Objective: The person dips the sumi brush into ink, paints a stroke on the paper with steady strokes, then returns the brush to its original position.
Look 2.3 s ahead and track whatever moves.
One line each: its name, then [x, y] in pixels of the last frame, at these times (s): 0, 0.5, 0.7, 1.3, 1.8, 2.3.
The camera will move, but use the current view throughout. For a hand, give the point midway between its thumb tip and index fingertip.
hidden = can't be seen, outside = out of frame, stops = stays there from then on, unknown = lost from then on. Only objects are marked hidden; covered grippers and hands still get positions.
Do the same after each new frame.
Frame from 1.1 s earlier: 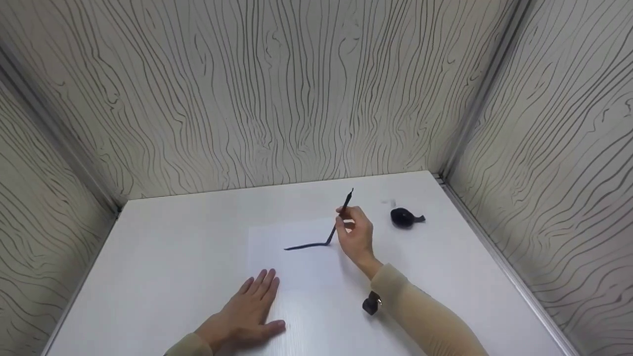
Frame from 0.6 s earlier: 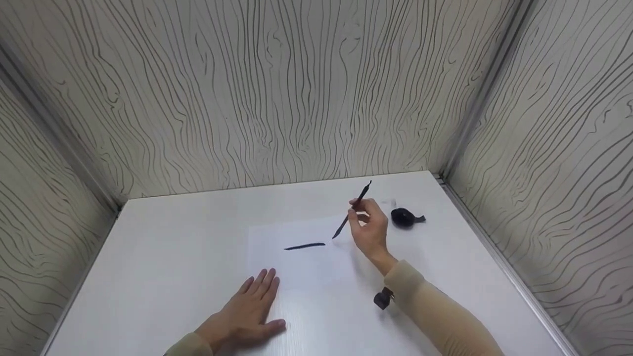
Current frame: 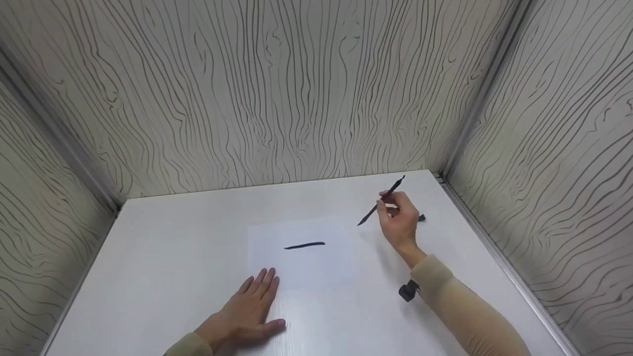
black sumi brush: [382, 200] [401, 198] [406, 200] [406, 220] [413, 235] [420, 239]
right hand: [387, 206] [405, 206] [411, 209] [409, 231] [419, 248] [427, 254]

